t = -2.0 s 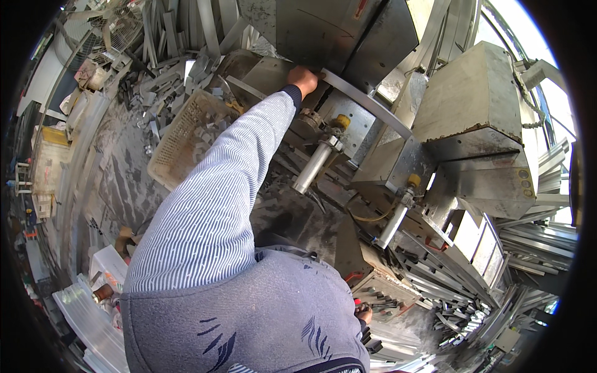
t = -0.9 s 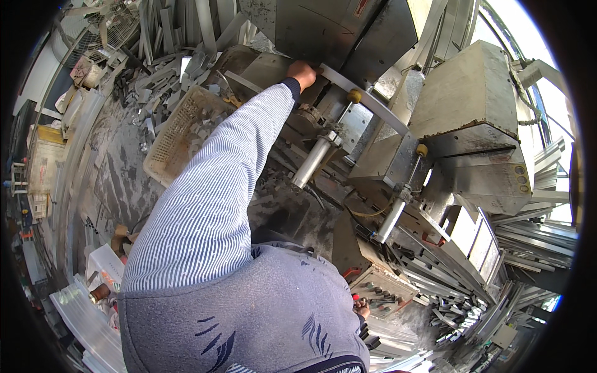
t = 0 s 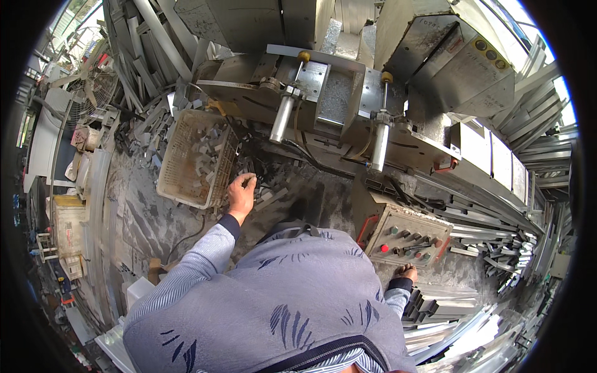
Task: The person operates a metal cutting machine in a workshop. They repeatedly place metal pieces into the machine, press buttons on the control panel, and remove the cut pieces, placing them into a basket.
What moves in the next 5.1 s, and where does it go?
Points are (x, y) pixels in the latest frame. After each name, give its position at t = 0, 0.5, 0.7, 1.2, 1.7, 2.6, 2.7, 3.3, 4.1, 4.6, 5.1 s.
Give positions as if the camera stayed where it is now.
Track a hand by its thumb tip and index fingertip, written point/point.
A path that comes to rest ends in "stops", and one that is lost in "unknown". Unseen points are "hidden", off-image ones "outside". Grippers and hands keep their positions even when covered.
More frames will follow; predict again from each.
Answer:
left hand: (254, 179)/(252, 176) (239, 239)/(238, 237) (238, 241)/(237, 239) (263, 236)/(262, 233) (258, 238)/(257, 235) (258, 238)/(257, 236) (258, 239)/(257, 236) (257, 238)/(256, 236) (259, 238)/(258, 236) (262, 237)/(261, 235) (264, 236)/(262, 235)
right hand: (413, 264)/(411, 265) (410, 259)/(416, 256) (411, 258)/(421, 256) (410, 257)/(425, 252) stops

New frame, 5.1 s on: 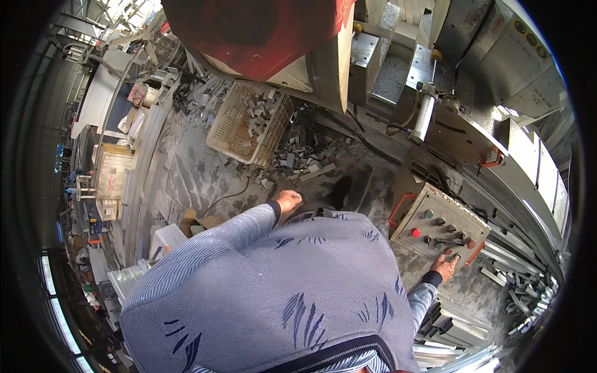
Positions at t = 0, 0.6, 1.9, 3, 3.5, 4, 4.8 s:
silver aluminum bar: (375, 31) (375, 31) (375, 31) (375, 31) (376, 31) (374, 30) (359, 27)
left hand: (300, 200)/(299, 199) (303, 202)/(302, 202) (304, 131)/(302, 128) (336, 24)/(330, 24) (348, 28)/(342, 29) (346, 27)/(342, 26) (330, 25)/(327, 26)
right hand: (443, 256)/(458, 256) (440, 253)/(454, 256) (432, 239)/(427, 243) (433, 247)/(429, 250) (434, 246)/(430, 250) (432, 250)/(429, 251) (432, 254)/(429, 253)

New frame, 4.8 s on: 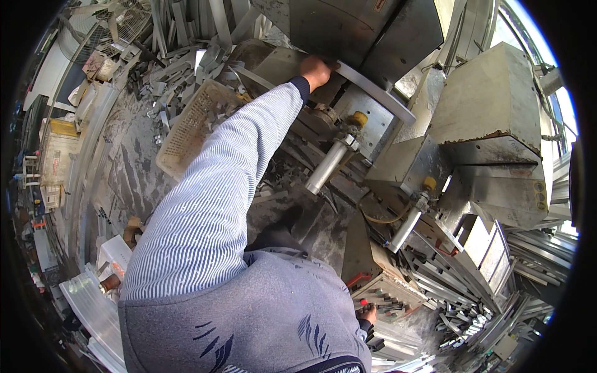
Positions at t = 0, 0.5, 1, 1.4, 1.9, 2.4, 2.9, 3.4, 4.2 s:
left hand: (339, 66)/(333, 62) (341, 67)/(336, 64) (340, 66)/(335, 63) (339, 65)/(335, 64) (338, 65)/(334, 60) (308, 93)/(307, 86) (248, 249)/(247, 245) (249, 238)/(249, 233) (258, 246)/(258, 241)
right hand: (373, 305)/(371, 303) (375, 304)/(371, 306) (374, 305)/(371, 305) (375, 307)/(373, 306) (375, 308)/(372, 305) (377, 313)/(374, 313) (382, 308)/(396, 308) (377, 311)/(392, 311) (380, 306)/(395, 306)

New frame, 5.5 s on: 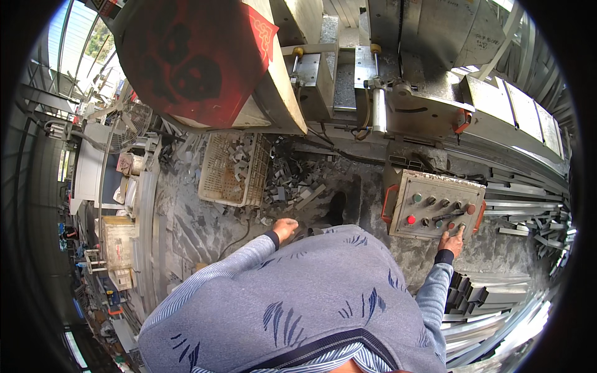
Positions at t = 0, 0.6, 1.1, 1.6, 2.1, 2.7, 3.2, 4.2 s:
left hand: (297, 224)/(297, 223) (295, 227)/(295, 225) (299, 225)/(299, 224) (299, 225)/(299, 224) (300, 224)/(299, 223) (299, 222)/(300, 221) (298, 226)/(298, 225) (274, 178)/(274, 175)
right hand: (448, 234)/(464, 225) (447, 235)/(465, 225) (447, 235)/(464, 225) (448, 236)/(465, 226) (447, 236)/(465, 225) (448, 235)/(466, 225) (430, 224)/(429, 229) (431, 222)/(427, 226)

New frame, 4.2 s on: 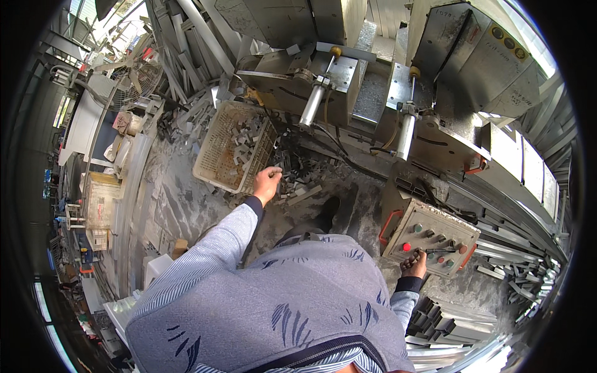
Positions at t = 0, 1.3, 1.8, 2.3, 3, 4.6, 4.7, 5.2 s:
silver aluminum bar: (346, 51) (347, 55) (334, 54) (334, 52) stops
left hand: (280, 174)/(280, 171) (322, 52)/(317, 51) (309, 54)/(306, 54) (309, 52)/(305, 53) (308, 51)/(305, 51) (266, 83)/(264, 79) (260, 94)/(259, 89) (274, 245)/(274, 243)
right hand: (422, 251)/(417, 254) (424, 263)/(420, 263) (424, 262)/(420, 263) (424, 264)/(421, 264) (425, 266)/(423, 265) (431, 271)/(426, 271) (433, 273)/(429, 272) (437, 263)/(450, 261)

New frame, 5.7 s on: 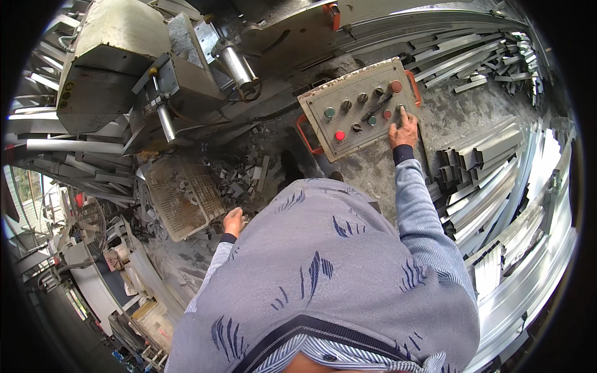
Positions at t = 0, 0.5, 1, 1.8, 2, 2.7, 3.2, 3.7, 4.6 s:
left hand: (242, 210)/(242, 207) (262, 208)/(262, 207) stops

